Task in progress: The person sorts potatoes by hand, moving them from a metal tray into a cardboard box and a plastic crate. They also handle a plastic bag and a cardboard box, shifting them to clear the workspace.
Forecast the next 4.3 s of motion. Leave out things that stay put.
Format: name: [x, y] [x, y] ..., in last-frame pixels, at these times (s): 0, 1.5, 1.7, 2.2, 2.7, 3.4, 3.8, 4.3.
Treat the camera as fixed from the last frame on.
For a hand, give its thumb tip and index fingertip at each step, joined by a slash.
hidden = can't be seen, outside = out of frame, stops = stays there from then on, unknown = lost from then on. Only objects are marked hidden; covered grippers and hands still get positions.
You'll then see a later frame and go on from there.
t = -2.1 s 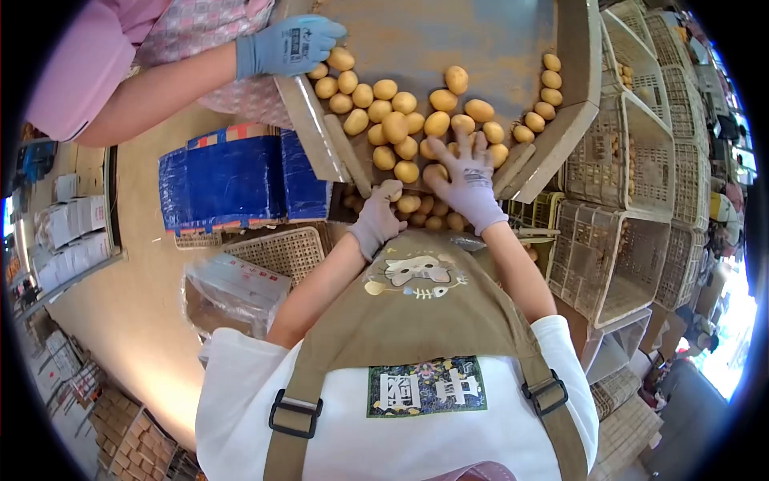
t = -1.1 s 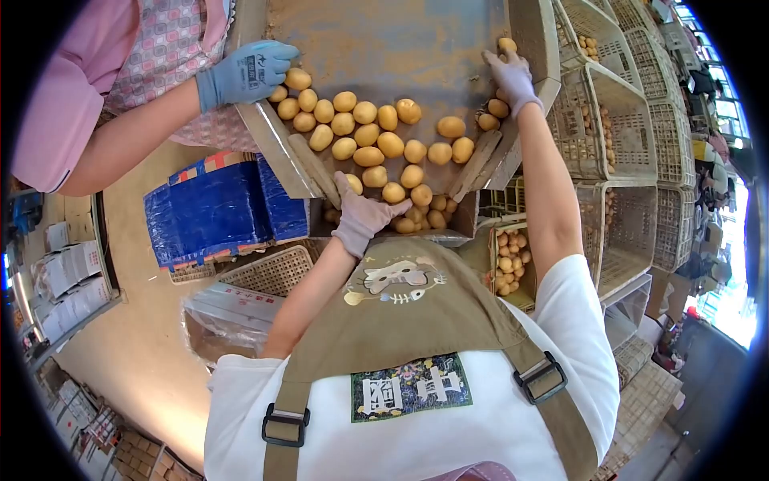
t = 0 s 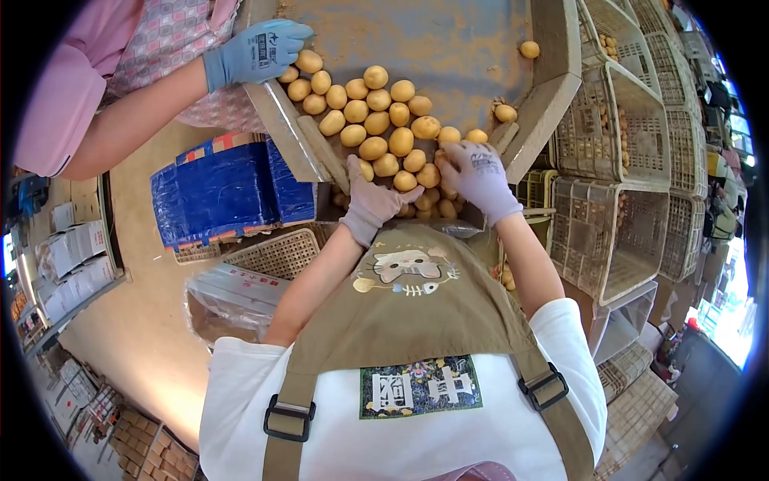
oblong yellow potato: hidden hidden hidden [420, 181] [417, 179] [500, 196] hidden hidden
left hand: [353, 151]/[395, 143] [360, 160]/[389, 163] [355, 157]/[395, 155] [343, 155]/[395, 151] [375, 167]/[413, 156] [342, 156]/[396, 149] stops
right hand: [443, 163]/[446, 151] [403, 152]/[401, 121] [414, 146]/[406, 125] [425, 180]/[422, 160] [422, 177]/[420, 159] [484, 200]/[495, 175] [450, 195]/[452, 168] [481, 153]/[484, 140]

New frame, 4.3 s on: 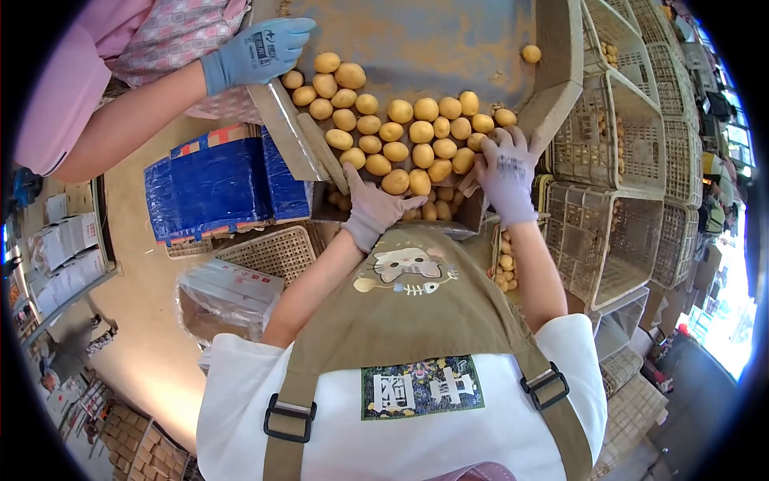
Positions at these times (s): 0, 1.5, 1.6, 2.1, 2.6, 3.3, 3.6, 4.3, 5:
right hand: [480, 157]/[484, 144] [436, 146]/[428, 123] [430, 138]/[424, 122] [452, 163]/[446, 133] [400, 136]/[386, 108] [434, 186]/[425, 156] [414, 151]/[405, 128] [401, 141]/[399, 120] [447, 174]/[442, 155]

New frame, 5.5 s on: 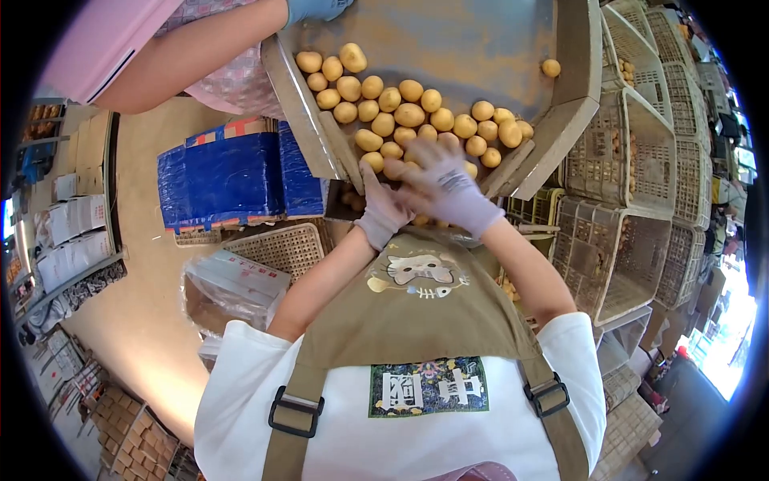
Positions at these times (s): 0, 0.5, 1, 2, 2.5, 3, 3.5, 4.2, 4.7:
cardboard box lined with clear plastic bag: [233, 295] [233, 295] [233, 295] [233, 295] [233, 295] [233, 295] [233, 295] [224, 307] [222, 308]
left hand: [359, 158]/[403, 161] [363, 157]/[412, 160] [370, 153]/[409, 149] [394, 117]/[389, 165] [373, 129]/[407, 161] [301, 310]/[310, 303] [295, 325]/[306, 316] [247, 290]/[237, 299] [258, 300]/[258, 301]
right hand: [406, 194]/[389, 166] [430, 132]/[419, 104] [449, 195]/[452, 174] [459, 174]/[447, 144] [439, 158]/[442, 135] [395, 182]/[389, 147] [390, 177]/[386, 143] [392, 167]/[381, 134] [393, 169]/[380, 138]

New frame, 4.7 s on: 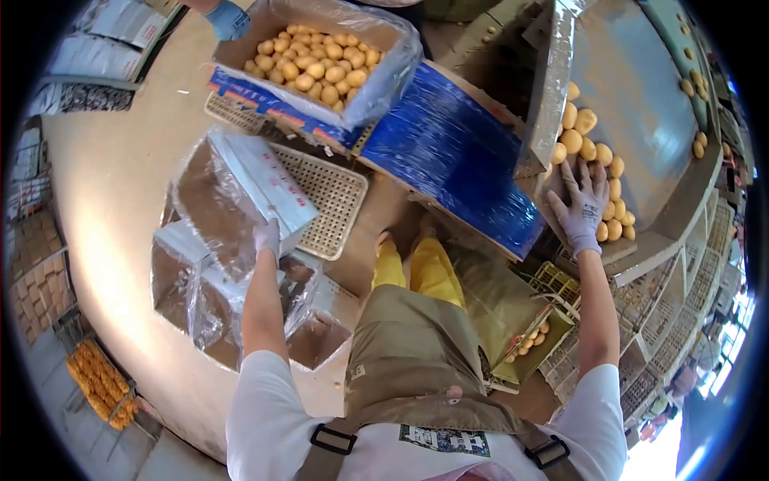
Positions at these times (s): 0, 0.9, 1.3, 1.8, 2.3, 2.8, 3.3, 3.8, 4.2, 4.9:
cardboard box lined with clear plastic bag: [240, 202] [517, 273] [539, 267] [570, 273] [519, 262] [511, 246] [531, 257] [576, 261] stops
left hand: [275, 220]/[271, 220] [400, 269]/[399, 266] [445, 250]/[452, 250] [540, 166]/[560, 197] [548, 163]/[574, 191] [548, 164]/[568, 189] [547, 165]/[565, 191] [532, 182]/[566, 196] [549, 171]/[555, 193] [555, 185]/[551, 195]
right hand: [551, 193]/[564, 162] [559, 199]/[574, 170] [557, 198]/[570, 176] [580, 222]/[588, 207] [496, 282]/[496, 265] [485, 273]/[482, 257] [502, 270]/[499, 254] [578, 234]/[598, 210] [569, 239]/[585, 215] [587, 236]/[596, 215]

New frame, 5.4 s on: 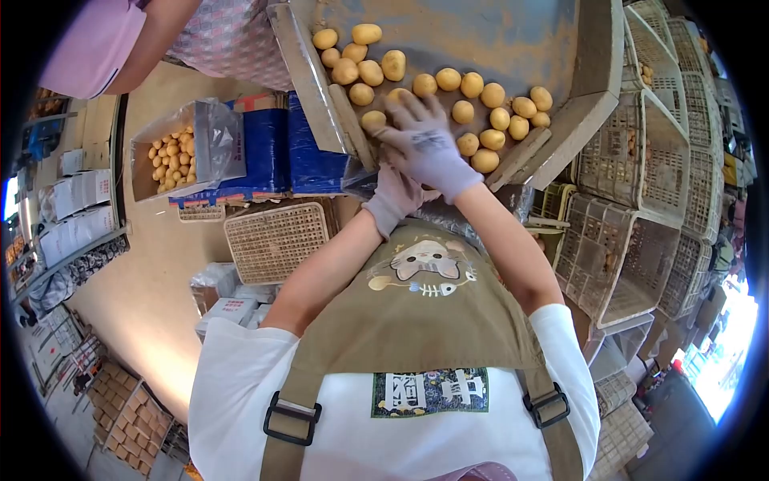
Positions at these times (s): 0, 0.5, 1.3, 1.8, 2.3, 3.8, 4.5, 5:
cardboard box lined with clear plastic bag: [440, 207] [440, 207] [440, 207] [440, 207] [440, 207] [501, 203] [480, 203] [484, 209]
yellow potato: hidden hidden [452, 118] [548, 249] hidden hidden hidden hidden
left hand: [386, 140]/[419, 144] [371, 135]/[416, 137] [376, 124]/[428, 125] [381, 128]/[424, 130] [377, 133]/[418, 132] [402, 132]/[433, 143] [392, 123]/[421, 133] [398, 127]/[429, 131]
right hand: [400, 142]/[393, 124] [427, 126]/[420, 94] [476, 108]/[446, 97] [551, 245]/[559, 229] [398, 108]/[384, 80] [416, 218]/[417, 211] [408, 224]/[403, 218] [406, 222]/[400, 211]

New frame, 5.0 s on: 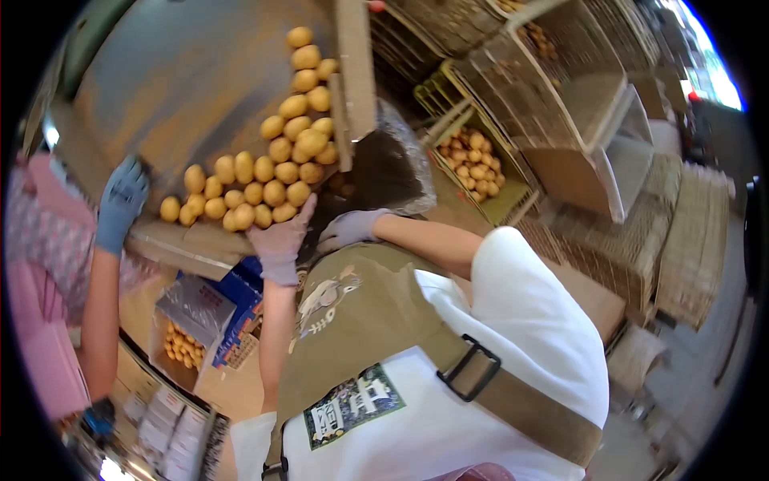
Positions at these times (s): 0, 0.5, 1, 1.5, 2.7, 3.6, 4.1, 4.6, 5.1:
cardboard box lined with clear plastic bag: [370, 178] [297, 254] stops
yellow potato: hidden hidden hidden hidden hidden [238, 225] [253, 198] hidden hidden
left hand: [244, 207]/[269, 180] [244, 226]/[255, 186] [244, 219]/[266, 184] [243, 223]/[267, 188] [256, 219]/[274, 195] [249, 229]/[270, 194] [248, 223]/[271, 185] [252, 225]/[278, 190] [259, 221]/[280, 192]
right hand: [327, 251]/[321, 244] [317, 204]/[301, 194] [269, 208]/[239, 210] [318, 192]/[276, 181] [277, 150]/[264, 130] [237, 224]/[228, 213] [248, 197]/[244, 186] [250, 196]/[225, 184] [314, 200]/[278, 185]

